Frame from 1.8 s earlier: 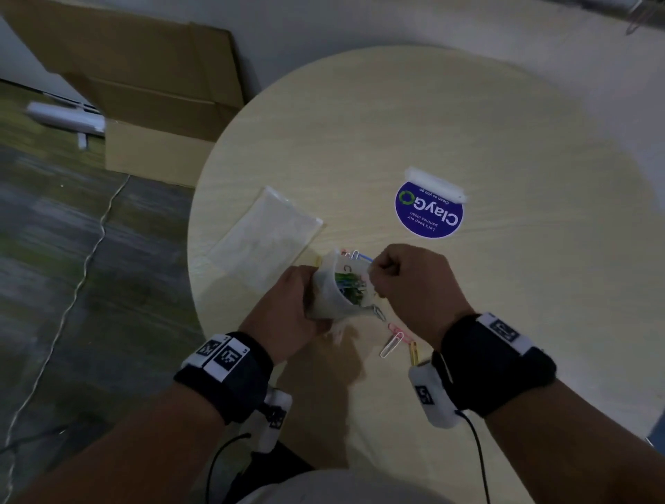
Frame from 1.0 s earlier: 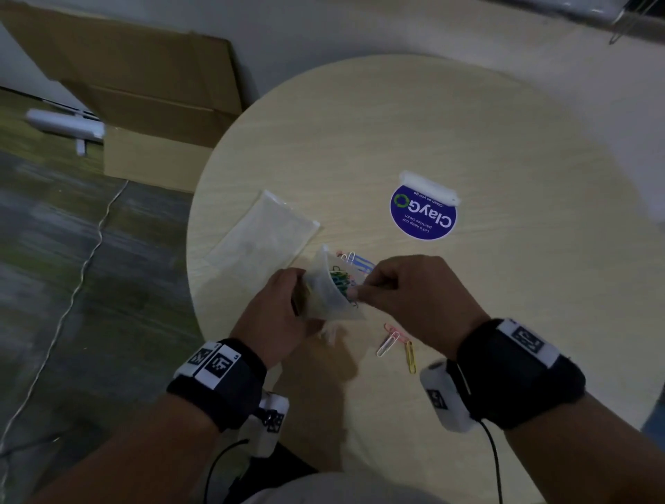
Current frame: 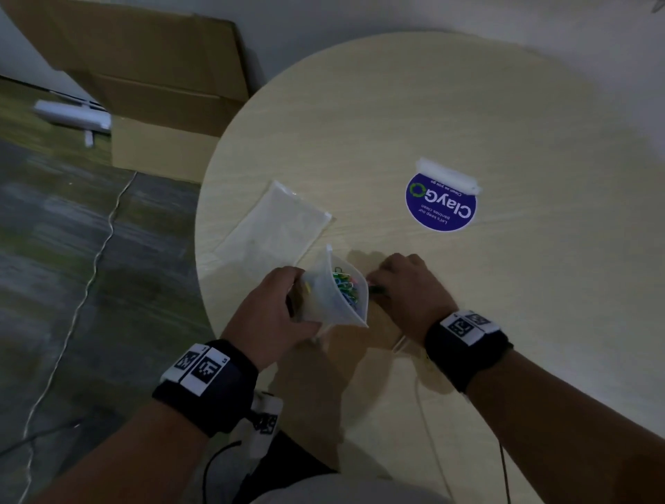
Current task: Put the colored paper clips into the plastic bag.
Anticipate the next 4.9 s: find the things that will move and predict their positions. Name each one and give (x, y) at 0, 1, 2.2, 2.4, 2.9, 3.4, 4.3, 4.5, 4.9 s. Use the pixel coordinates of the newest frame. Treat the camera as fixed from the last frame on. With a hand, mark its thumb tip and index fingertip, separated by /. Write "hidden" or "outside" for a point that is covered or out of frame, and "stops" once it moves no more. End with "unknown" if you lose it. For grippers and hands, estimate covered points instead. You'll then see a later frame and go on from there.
clear zip bag with paper clips: (335, 290) (346, 280) (325, 288) (331, 288) (335, 279) (311, 300) (293, 308) stops
blue paper clips: (375, 255) (375, 255) (369, 298) (372, 302) (357, 265) hidden hidden hidden hidden
yellow paper clip: hidden hidden hidden hidden hidden (327, 261) (335, 287) (358, 311) (366, 314)
left hand: (321, 325)/(309, 280) (334, 314)/(318, 272) (318, 322)/(304, 275) (320, 321)/(304, 275) (328, 315)/(311, 276) (308, 340)/(290, 294) (289, 345)/(269, 301) stops
right hand: (370, 296)/(370, 285) (385, 252)/(380, 249) (371, 297)/(378, 295) (376, 305)/(379, 303) (361, 277)/(365, 268) (391, 341)/(412, 337) (347, 287)/(338, 284) (373, 311)/(369, 311) (330, 309)/(324, 310)

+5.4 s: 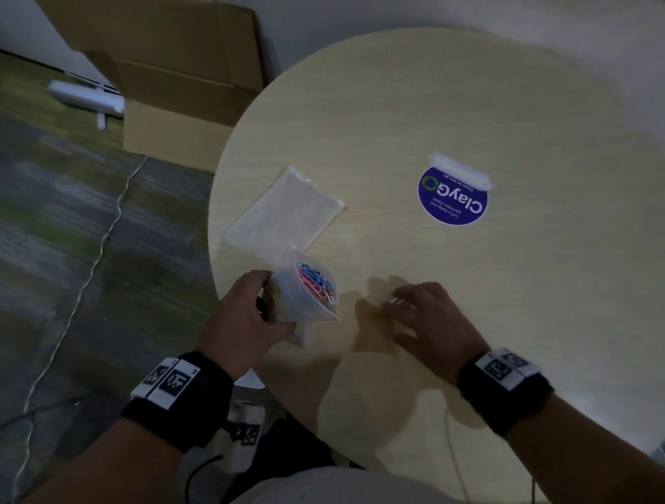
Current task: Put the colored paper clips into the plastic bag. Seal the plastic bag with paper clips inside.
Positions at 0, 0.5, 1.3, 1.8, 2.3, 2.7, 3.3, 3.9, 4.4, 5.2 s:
clear zip bag with paper clips: (303, 289) (338, 287) (361, 280) (363, 277) (381, 262) (375, 256) (383, 265) (385, 275) (374, 264) (364, 261)
yellow paper clip: (454, 328) (454, 328) (454, 328) (421, 339) hidden hidden hidden hidden hidden hidden
yellow paper clip: (383, 304) (392, 308) (378, 257) hidden hidden hidden hidden hidden hidden hidden
left hand: (299, 326)/(283, 284) (326, 323)/(313, 280) (347, 312)/(336, 270) (352, 312)/(341, 270) (367, 295)/(353, 251) (368, 288)/(349, 259) (390, 281)/(359, 238) (358, 254)/(360, 254) (349, 240)/(357, 235) (359, 233)/(369, 235)
right hand: (394, 335)/(387, 311) (399, 320)/(404, 320) (392, 249)/(386, 259) (406, 346)/(408, 343) (422, 256)/(422, 254) (409, 284)/(413, 268) (426, 269)/(428, 272) (423, 268)/(422, 269) (423, 267)/(425, 269) (371, 233)/(372, 232)

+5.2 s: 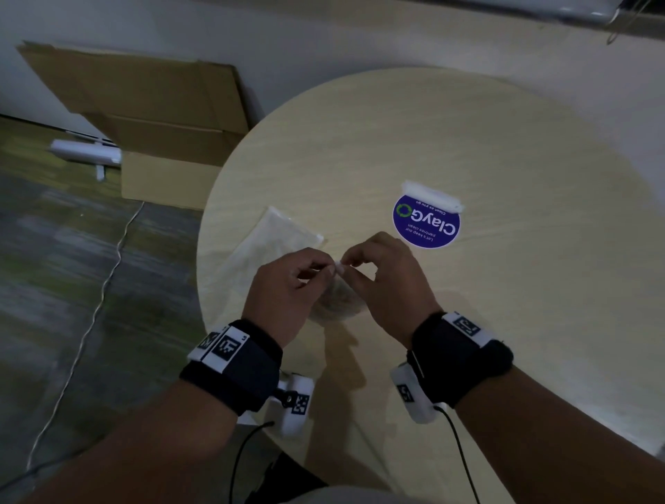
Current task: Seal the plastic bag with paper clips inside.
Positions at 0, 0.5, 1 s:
clear zip bag with paper clips: (338, 295) (342, 296) (433, 310)
left hand: (330, 269)/(339, 270) (322, 264)/(329, 267) (352, 270)/(357, 263)
right hand: (341, 268)/(343, 267) (390, 311)/(391, 302) (462, 283)/(464, 295)

